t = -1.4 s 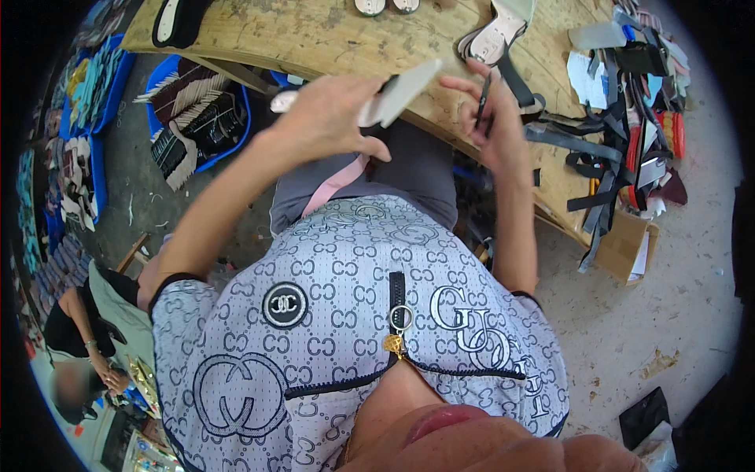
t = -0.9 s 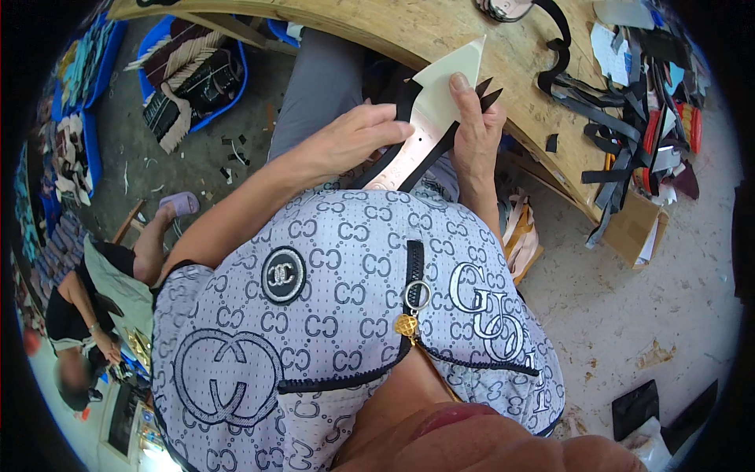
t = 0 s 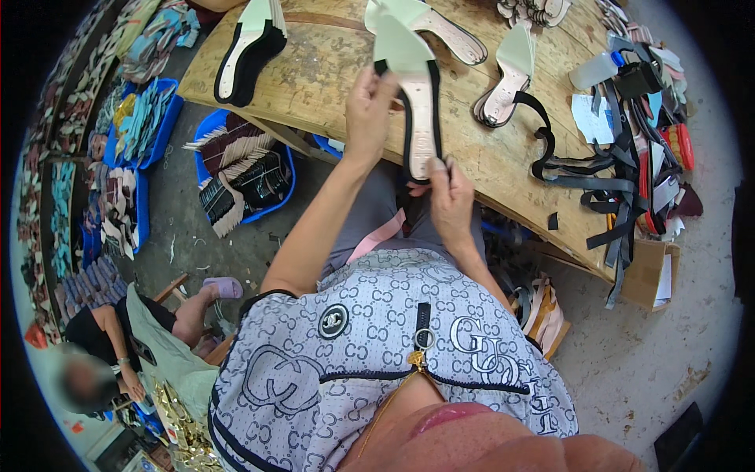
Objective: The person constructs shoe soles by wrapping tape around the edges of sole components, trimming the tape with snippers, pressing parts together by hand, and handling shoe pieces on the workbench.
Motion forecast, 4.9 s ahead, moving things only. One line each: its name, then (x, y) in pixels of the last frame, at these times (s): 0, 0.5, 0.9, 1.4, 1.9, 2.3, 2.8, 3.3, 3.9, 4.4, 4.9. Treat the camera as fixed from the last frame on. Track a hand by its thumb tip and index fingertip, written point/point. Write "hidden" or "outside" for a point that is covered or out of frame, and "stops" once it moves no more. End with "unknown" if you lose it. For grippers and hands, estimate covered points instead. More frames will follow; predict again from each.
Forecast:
pointed insole with black taped edge: (416, 97) (399, 124) (405, 118) (310, 67) hidden hidden hidden (320, 54) stops
small black snippers: (445, 184) (422, 177) hidden hidden hidden hidden hidden hidden (560, 158) (508, 153) (565, 147)
black tape strip: (544, 132) (544, 132) (544, 132) (544, 132) (544, 132) (544, 132) (544, 132) (545, 134) (527, 170) (485, 171) (539, 167)
pink insole with pale green pointed toe: (439, 27) (439, 27) (439, 27) (439, 27) (439, 27) (439, 27) (439, 27) (439, 27) (442, 28) (449, 27) (484, 3)
left hand: (395, 74)/(398, 78) (402, 105)/(416, 107) (382, 94)/(421, 101) (307, 50)/(316, 55) unknown
right hand: (434, 163)/(424, 171) (425, 173)/(431, 159) (415, 163)/(404, 187) (477, 140)/(477, 151) (487, 138)/(484, 151) (486, 137)/(485, 146) (488, 144)/(486, 150) (560, 139)/(563, 132) (534, 150)/(530, 147) (491, 145)/(486, 152) (550, 136)/(544, 137)

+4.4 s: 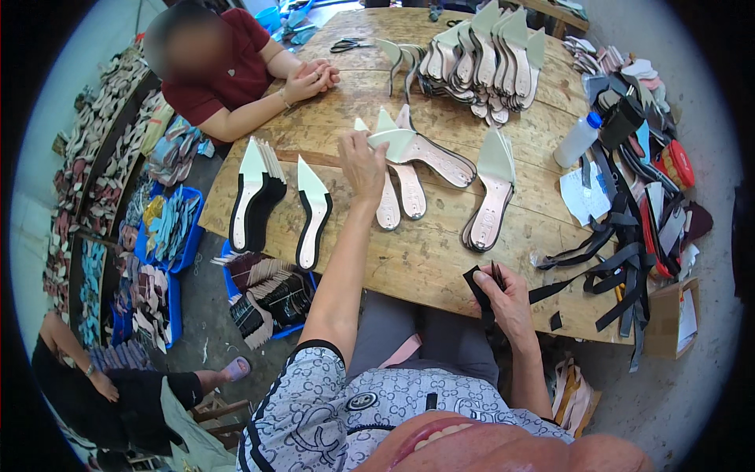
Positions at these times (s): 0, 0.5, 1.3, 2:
small black snippers: (497, 278) (551, 256) hidden hidden
black tape strip: (480, 295) (533, 277) (463, 245) (489, 252)
pink insole with pale green pointed toe: (427, 152) (446, 138) (444, 183) (399, 156)
small stack of pink and green insoles: (493, 192) (493, 192) (473, 200) (470, 203)
left hand: (384, 145)/(367, 136) (423, 128)/(418, 114) (393, 132)/(385, 123) (349, 119)/(355, 117)
right hand: (478, 276)/(476, 281) (535, 250)/(531, 250) (467, 244)/(463, 227) (491, 255)/(490, 237)

